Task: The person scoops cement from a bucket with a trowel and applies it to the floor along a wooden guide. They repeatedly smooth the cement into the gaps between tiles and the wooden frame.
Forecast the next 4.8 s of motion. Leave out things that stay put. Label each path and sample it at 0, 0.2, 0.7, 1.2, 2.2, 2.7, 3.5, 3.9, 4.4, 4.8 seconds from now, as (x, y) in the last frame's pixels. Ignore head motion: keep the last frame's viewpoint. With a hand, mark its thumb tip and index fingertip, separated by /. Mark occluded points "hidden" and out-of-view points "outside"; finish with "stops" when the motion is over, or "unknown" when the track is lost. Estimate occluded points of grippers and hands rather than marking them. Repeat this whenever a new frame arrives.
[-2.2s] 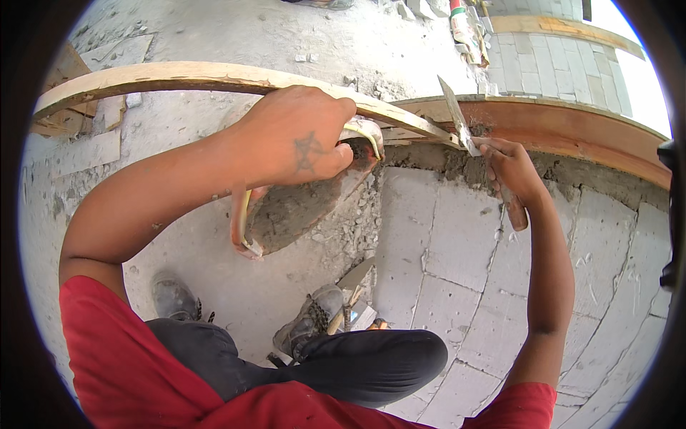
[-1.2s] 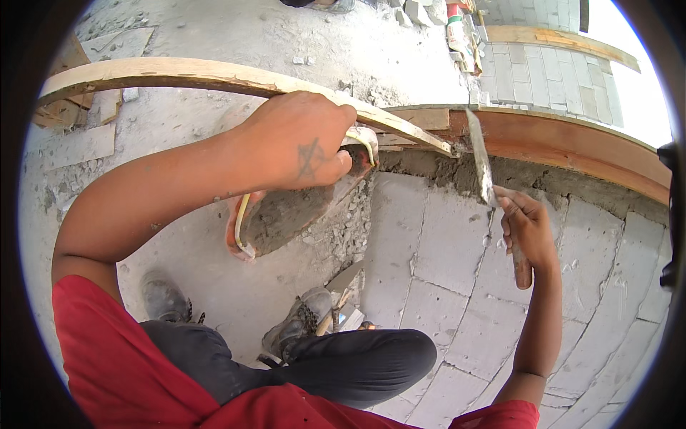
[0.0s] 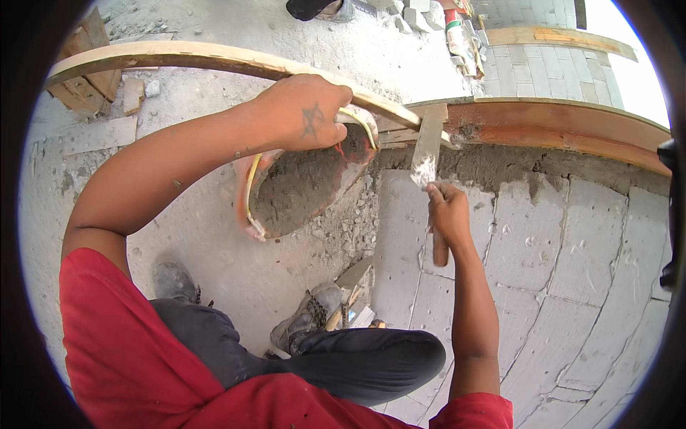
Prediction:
steel trowel with wooden handle: (426, 175) (503, 170) (438, 183) (478, 168) (504, 220) (443, 168) (548, 259) (585, 275) (586, 320) (487, 201)
left hand: (333, 128)/(325, 108) (329, 128)/(323, 108) (331, 125)/(326, 104) (330, 126)/(324, 104) (330, 125)/(326, 104) (328, 125)/(324, 102) (329, 126)/(326, 103) (327, 124)/(324, 99) (324, 124)/(322, 99) (320, 121)/(317, 99)
right hand: (457, 179)/(458, 175) (497, 186)/(495, 179) (449, 200)/(458, 194) (482, 185)/(480, 175) (510, 254)/(495, 219) (430, 190)/(417, 193) (495, 199)/(499, 199) (546, 223)/(537, 223) (572, 256)/(555, 241) (439, 222)/(434, 222)

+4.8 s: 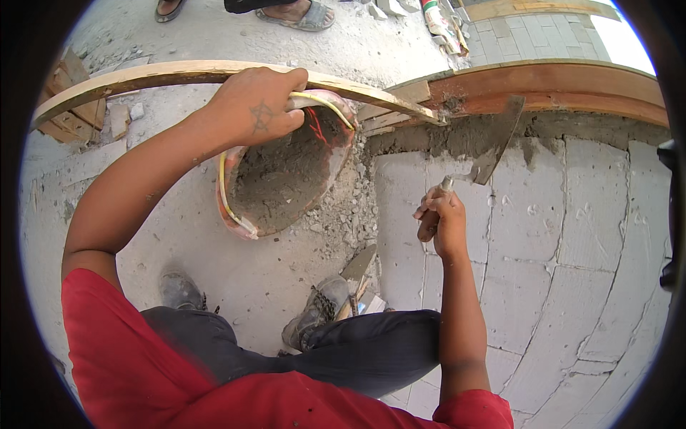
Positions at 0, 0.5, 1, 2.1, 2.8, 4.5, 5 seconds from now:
steel trowel with wooden handle: (479, 172) (447, 144) (576, 201) (454, 144) (594, 201) (427, 205) (342, 171)
left hand: (292, 114)/(288, 94) (292, 113)/(288, 92) (293, 116)/(290, 95) (288, 115)/(286, 91) (287, 114)/(286, 91) (290, 118)/(284, 92) (283, 128)/(265, 107)
right hand: (432, 200)/(427, 200) (433, 196)/(428, 199) (539, 208)/(508, 183) (434, 195)/(435, 199) (534, 192)/(531, 194) (443, 240)/(435, 236) (367, 194)/(369, 186)

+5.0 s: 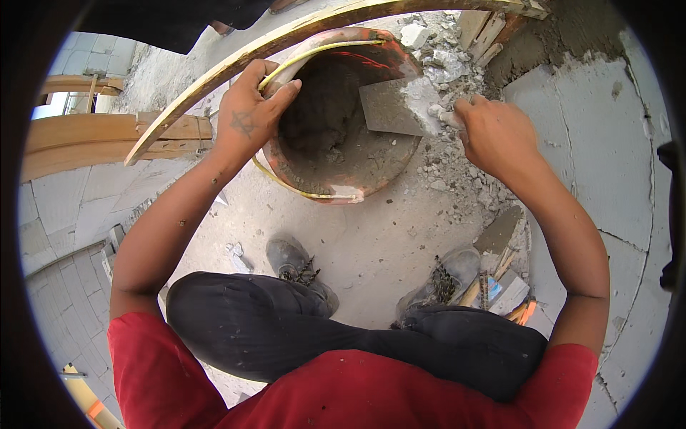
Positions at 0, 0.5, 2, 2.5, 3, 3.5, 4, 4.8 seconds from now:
steel trowel with wooden handle: (426, 109) (403, 122) (381, 121) (372, 152) (407, 148) (443, 163) (583, 133) (518, 107)
orange cement bucket with yellow handle: (341, 116) (343, 114) (342, 113) (345, 114) (353, 111) (350, 112) (343, 112) (354, 109)
left hand: (298, 87)/(280, 77) (294, 92)/(274, 98) (290, 78)/(286, 92) (294, 81)/(289, 92) (287, 80)/(284, 96) (291, 88)/(284, 100) (289, 87)/(280, 95) (304, 81)/(292, 90)
right hand: (469, 134)/(470, 122) (442, 140)/(439, 124) (410, 141)/(419, 129) (410, 163)/(416, 153) (444, 168)/(451, 145) (488, 188)/(490, 163) (581, 172)/(577, 175) (500, 146)/(512, 131)

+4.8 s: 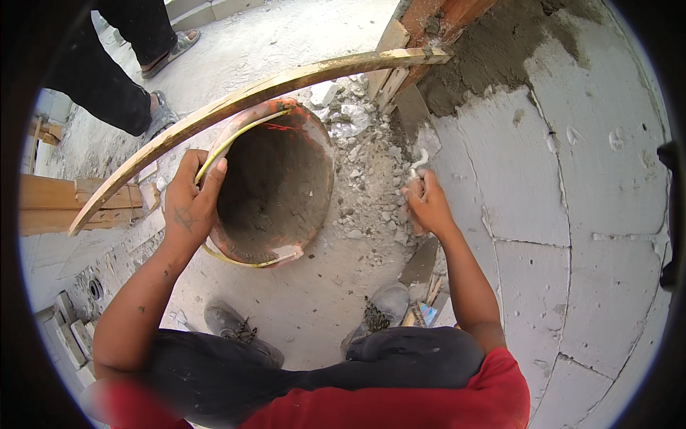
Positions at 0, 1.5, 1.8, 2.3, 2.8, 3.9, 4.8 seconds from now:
steel trowel with wooden handle: (422, 148) (447, 137) (456, 135) (472, 153) (481, 162) (468, 147) (456, 140)
orange cement bucket with yellow handle: (267, 183) (281, 192) (279, 188) (279, 189) (279, 190) (290, 196) (288, 194)
left hand: (221, 161)/(212, 169) (252, 172)/(240, 172) (244, 170)/(233, 170) (243, 172)/(231, 172) (241, 175)/(231, 174) (270, 185)/(256, 177) (257, 181)/(246, 175)
right hand: (408, 188)/(419, 171) (430, 178)/(443, 160) (434, 173)/(449, 156) (447, 186)/(464, 168) (455, 206)/(465, 186) (443, 182)/(460, 165) (433, 173)/(447, 158)

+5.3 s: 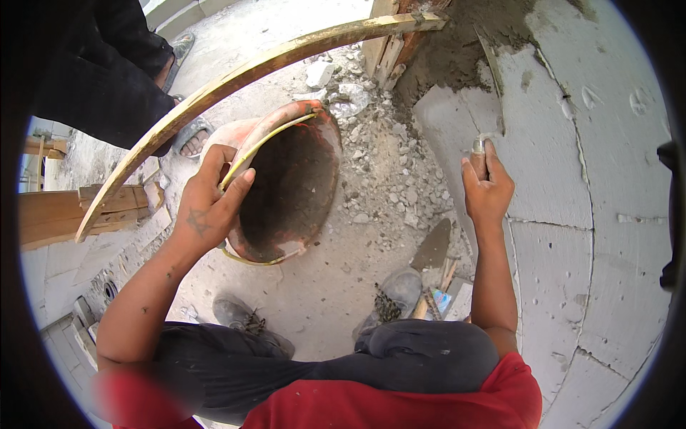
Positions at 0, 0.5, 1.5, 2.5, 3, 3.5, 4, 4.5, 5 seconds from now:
steel trowel with wooden handle: (497, 120) (458, 106) (447, 134) (467, 160) (417, 136) (446, 112) (482, 117) (441, 106) (459, 117)
orange cement bucket with yellow handle: (278, 182) (281, 181) (283, 183) (287, 179) (292, 178) stops
left hand: (247, 172)/(236, 167) (248, 175)/(237, 168) (249, 178)/(238, 170) (253, 172)/(243, 160) (255, 179)/(242, 165) (259, 176)/(249, 163) (256, 177)/(247, 163) (262, 178)/(252, 163) (265, 176)/(256, 160)
right hand: (466, 161)/(483, 142) (436, 145)/(450, 127) (434, 179)/(445, 156) (441, 199)/(453, 182) (402, 182)/(414, 163) (429, 151)/(439, 135) (459, 159)/(475, 139) (416, 144)/(427, 129) (431, 152)/(441, 140)

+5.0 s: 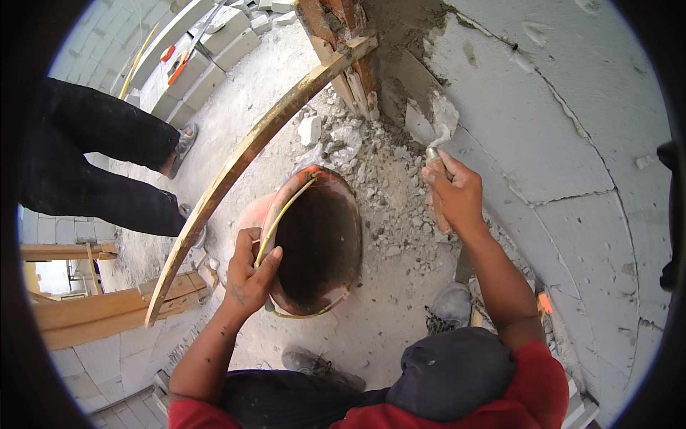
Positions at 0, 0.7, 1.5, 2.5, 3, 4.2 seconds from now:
steel trowel with wooden handle: (441, 121) (429, 124) (448, 131) (449, 136) (414, 114) (427, 129)
right hand: (425, 170)/(435, 151) (418, 170)/(427, 152) (433, 179)/(441, 160) (433, 187)/(441, 166) (401, 165)/(411, 146) (420, 176)/(427, 159)

